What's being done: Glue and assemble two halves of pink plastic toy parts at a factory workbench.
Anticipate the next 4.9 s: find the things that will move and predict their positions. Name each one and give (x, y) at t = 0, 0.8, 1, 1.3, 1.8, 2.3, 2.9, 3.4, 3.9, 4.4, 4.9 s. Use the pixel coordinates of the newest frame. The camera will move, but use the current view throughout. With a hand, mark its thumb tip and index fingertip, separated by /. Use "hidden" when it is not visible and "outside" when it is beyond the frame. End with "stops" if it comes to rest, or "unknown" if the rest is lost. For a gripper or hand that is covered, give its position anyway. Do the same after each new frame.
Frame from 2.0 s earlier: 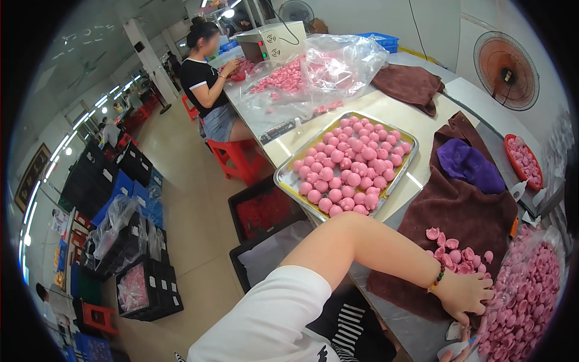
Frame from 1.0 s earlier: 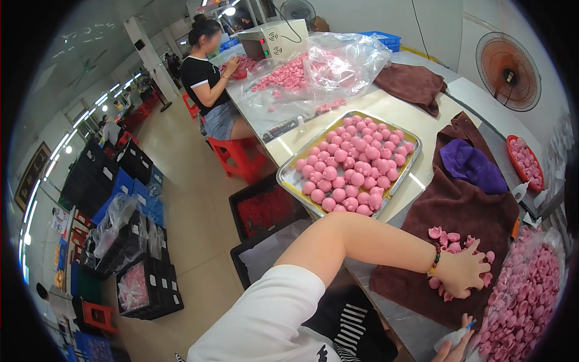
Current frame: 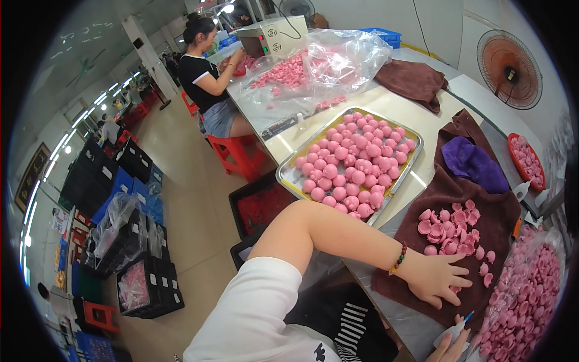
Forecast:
white glue bottle with blue nozzle: (451, 334) (450, 335) (449, 335) (450, 336) (448, 337) (450, 338) (449, 337) (450, 337) (450, 336) (446, 340) (456, 355)
bunch of pink plastic shells: (452, 235) (461, 244) (461, 245) (455, 225) (453, 224) (453, 224) (454, 224) (457, 241) (451, 234) (452, 241) (461, 244)
left hand: (438, 309)/(457, 302) (482, 238)/(480, 230) (487, 246)/(487, 233) (471, 286)/(485, 279) (483, 287)/(493, 274) (490, 290)/(504, 276) (482, 272)/(482, 266) (475, 252)/(479, 236) (472, 264)/(478, 252) (457, 280)/(473, 260) (466, 263)/(473, 259)
right hand: (446, 337)/(464, 328) (445, 335)/(462, 325) (445, 335)/(462, 325) (445, 338)/(461, 326) (445, 338)/(460, 326) (446, 339)/(462, 328) (445, 339)/(462, 327) (446, 339)/(461, 328) (446, 338)/(461, 325) (443, 342)/(460, 330) (451, 355)/(459, 354)

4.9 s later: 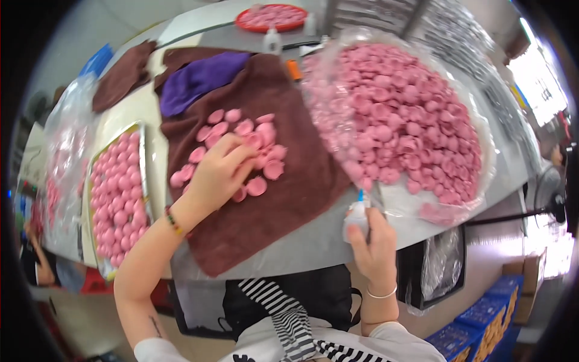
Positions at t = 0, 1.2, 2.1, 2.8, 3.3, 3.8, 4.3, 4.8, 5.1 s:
white glue bottle with blue nozzle: (356, 220) (312, 273) (366, 262) hidden hidden hidden hidden hidden hidden
small green and yellow tool: hidden hidden (482, 186) (384, 265) (379, 267) hidden hidden hidden hidden
left hand: (251, 163)/(251, 153) (301, 291)/(301, 258) (366, 268)/(363, 259) stops
right hand: (350, 227)/(360, 214) (310, 280)/(324, 260) (478, 188)/(482, 190) (393, 258)/(379, 266) (398, 256)/(383, 261) (394, 255)/(380, 264) stops

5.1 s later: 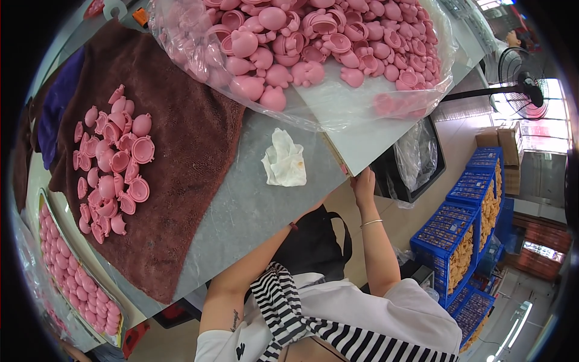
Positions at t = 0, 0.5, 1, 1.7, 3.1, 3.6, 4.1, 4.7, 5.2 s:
white glue bottle with blue nozzle: hidden hidden hidden hidden (350, 190) (384, 195) (305, 258) (262, 274) (259, 274)
pink plastic half shell: hidden hidden hidden hidden hidden (309, 279) (220, 256) stops
left hand: (338, 184)/(332, 173) (338, 184)/(332, 173) (337, 184)/(331, 174) (336, 182)/(331, 171) (339, 204)/(337, 197) (317, 293)/(329, 265) (229, 275)/(202, 238) (232, 273)/(201, 246) (235, 275)/(204, 247)

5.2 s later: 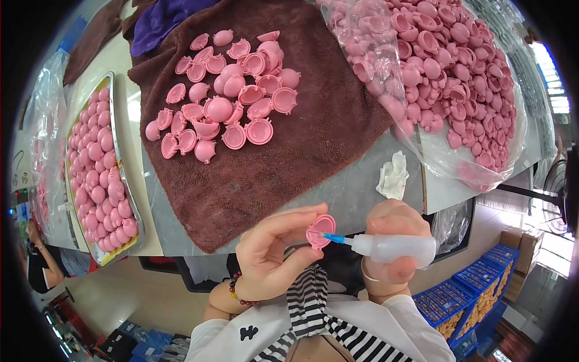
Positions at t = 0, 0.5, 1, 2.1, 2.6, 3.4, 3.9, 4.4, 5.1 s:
white glue bottle with blue nozzle: (395, 249) (400, 247) (418, 143) (405, 142) (405, 142) (405, 142) hidden hidden hidden
pink plastic half shell: (320, 231) (320, 230) (316, 253) (314, 246) (313, 243) (321, 245) (325, 240) (281, 261) (278, 296)
pink plastic half with molded bumps: hidden hidden hidden (367, 214) (349, 244) (333, 244) (329, 238) (284, 260) (281, 295)
left hand: (317, 252)/(311, 214) (321, 251)/(312, 218) (294, 266)/(312, 227) (300, 274)/(305, 225) (313, 264)/(308, 228) (330, 265)/(326, 222) (331, 262)/(335, 224) (278, 290)/(316, 238) (288, 327)/(313, 285)
right hand: (410, 272)/(368, 220) (413, 269)/(372, 218) (419, 153)/(441, 130) (380, 223)/(369, 203) (341, 247)/(344, 219) (334, 253)/(339, 247) (452, 175)/(467, 166) unknown

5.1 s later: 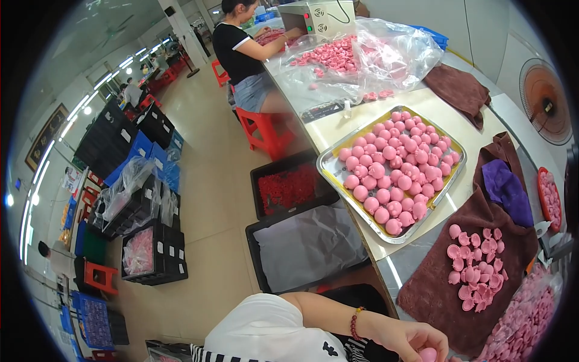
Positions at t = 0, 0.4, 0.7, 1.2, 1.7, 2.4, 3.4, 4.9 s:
pink plastic half shell: (427, 356) (419, 355) hidden hidden hidden hidden hidden (402, 209)
pink plastic half with molded bumps: (430, 357) (420, 356) hidden hidden hidden hidden hidden (403, 210)
left hand: outside outside outside outside outside outside outside (405, 218)/(409, 203)
right hand: outside outside/(476, 360) outside/(472, 360) outside/(464, 357) outside/(465, 359) unknown

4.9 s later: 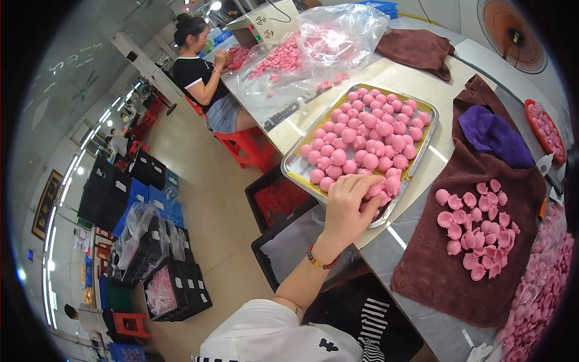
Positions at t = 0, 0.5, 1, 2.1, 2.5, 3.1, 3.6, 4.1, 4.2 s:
pink plastic half shell: (374, 189) (375, 189) (374, 190) (366, 195) (390, 221) (408, 246) (386, 190) hidden hidden
pink plastic half with molded bumps: (375, 190) (377, 190) (376, 190) (368, 196) (392, 222) (409, 248) (387, 192) hidden hidden
left hand: (380, 197)/(380, 181) (382, 196)/(380, 180) (382, 197)/(377, 178) (375, 203)/(372, 183) (395, 239)/(401, 216) (410, 264)/(411, 223) (390, 199)/(394, 183) (385, 174)/(387, 154) (385, 176)/(387, 154)

